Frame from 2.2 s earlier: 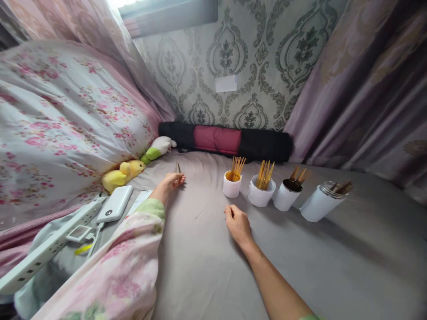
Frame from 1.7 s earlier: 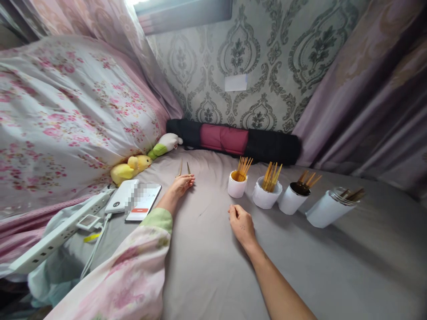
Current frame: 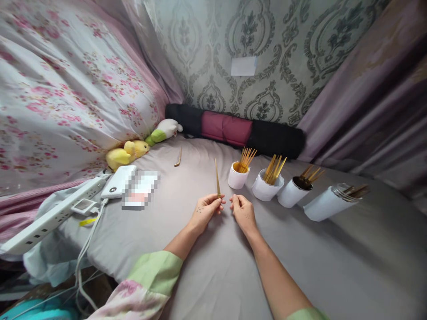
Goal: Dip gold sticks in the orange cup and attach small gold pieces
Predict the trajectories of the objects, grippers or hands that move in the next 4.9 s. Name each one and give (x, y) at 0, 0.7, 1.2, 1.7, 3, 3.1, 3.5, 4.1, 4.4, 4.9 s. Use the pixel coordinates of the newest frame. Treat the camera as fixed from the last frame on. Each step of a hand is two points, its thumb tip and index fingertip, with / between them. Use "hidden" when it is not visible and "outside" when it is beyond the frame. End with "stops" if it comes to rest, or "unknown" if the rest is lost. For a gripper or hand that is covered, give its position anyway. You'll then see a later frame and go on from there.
slim gold fork: (218, 180) (223, 178) (233, 187) (236, 192) (241, 193) (241, 193) (242, 193) stops
left hand: (224, 200)/(225, 196) (223, 202)/(227, 197) (221, 206)/(230, 199) (217, 207)/(228, 199) (219, 206)/(226, 202) (219, 205)/(226, 202) (222, 205)/(225, 201) (227, 209)/(227, 204) (228, 212)/(229, 206) (229, 212)/(231, 207)
right hand: (234, 195)/(230, 201) (237, 193)/(232, 197) (239, 195)/(234, 194) (239, 195)/(235, 192) (239, 193)/(235, 193) (240, 193)/(235, 194) (241, 193)/(237, 193) (244, 192)/(239, 194) stops

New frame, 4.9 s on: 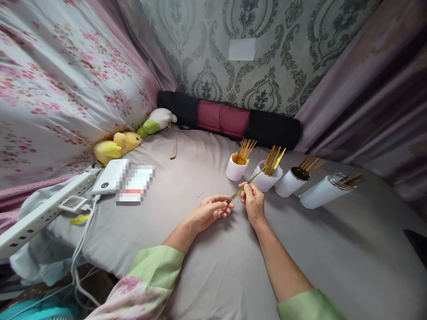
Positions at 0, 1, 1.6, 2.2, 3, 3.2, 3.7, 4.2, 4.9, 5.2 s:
slim gold fork: (245, 185) (245, 187) (247, 186) (248, 185) (248, 183) (251, 179) (265, 155) (263, 146) (252, 153) (250, 155)
right hand: (245, 184)/(241, 187) (251, 179)/(244, 183) (265, 166)/(258, 170) (266, 161)/(261, 167) (268, 160)/(264, 166) (275, 154)/(272, 161) (302, 131)/(294, 139) (291, 127)/(284, 132) (271, 134)/(265, 139) (265, 138)/(259, 143)

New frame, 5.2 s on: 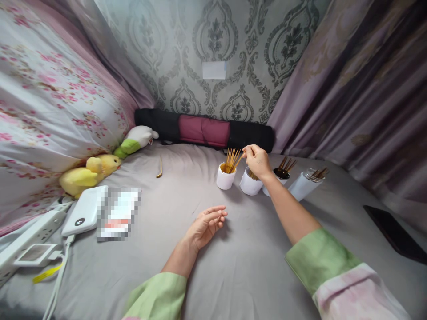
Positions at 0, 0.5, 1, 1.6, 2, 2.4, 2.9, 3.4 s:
right hand: (247, 147)/(242, 151) (244, 152)/(239, 154) (242, 153)/(239, 156) (242, 155)/(239, 157) (243, 155)/(240, 158) (247, 155)/(242, 157) (247, 161)/(243, 165) (242, 172)/(238, 177)

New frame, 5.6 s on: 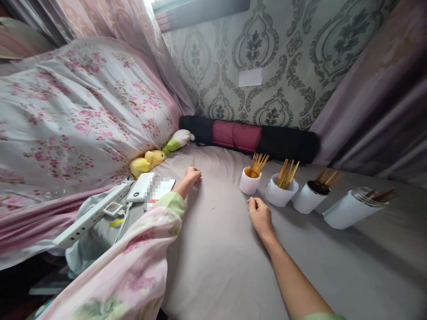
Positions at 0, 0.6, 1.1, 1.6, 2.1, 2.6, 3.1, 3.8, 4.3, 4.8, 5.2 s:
left hand: (202, 174)/(201, 174) (190, 171)/(190, 170) (191, 173)/(191, 172) (191, 173)/(192, 173) (191, 174)/(192, 172) (191, 173)/(193, 171) (190, 173)/(191, 171) (191, 172)/(191, 172) (191, 171)/(192, 170) (198, 168)/(197, 166) (201, 168)/(201, 168)

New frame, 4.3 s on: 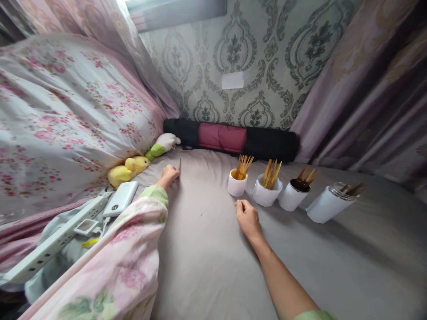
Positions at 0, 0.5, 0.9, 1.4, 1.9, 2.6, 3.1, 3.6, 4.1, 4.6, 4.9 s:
slim gold fork: (180, 166) (182, 166) (184, 167) (188, 171) (196, 177) (210, 189) (214, 188) (218, 182) (228, 184) (235, 194) (238, 198)
left hand: (177, 176)/(178, 175) (184, 172)/(184, 171) (188, 172)/(188, 172) (193, 178)/(194, 177) (203, 185)/(203, 183) (220, 198)/(222, 197) (224, 202)/(226, 200) (223, 205)/(227, 200) (223, 208)/(230, 202) (222, 210)/(230, 203) (222, 212)/(231, 205)

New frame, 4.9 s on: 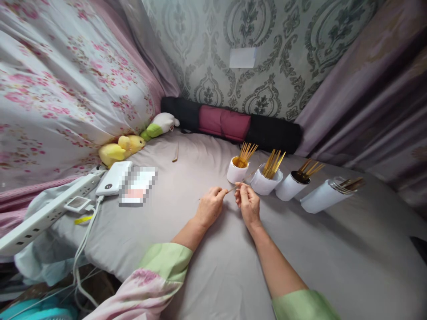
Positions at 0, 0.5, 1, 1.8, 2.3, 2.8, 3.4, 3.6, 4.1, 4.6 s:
slim gold fork: (239, 185) (242, 185) (243, 186) (243, 187) (245, 188) stops
left hand: (221, 198)/(230, 192) (221, 198)/(228, 193) (223, 195)/(227, 191) (222, 192)/(226, 192) (230, 194)/(232, 198) (235, 205)/(236, 200) (235, 208)/(237, 202) stops
right hand: (243, 186)/(236, 184) (243, 185)/(237, 185) (243, 185)/(237, 185) (246, 185)/(240, 187) (247, 186)/(240, 189) (248, 186)/(242, 189) (247, 185)/(242, 190) (248, 185)/(242, 189) (257, 179)/(249, 181) (264, 171)/(257, 173)

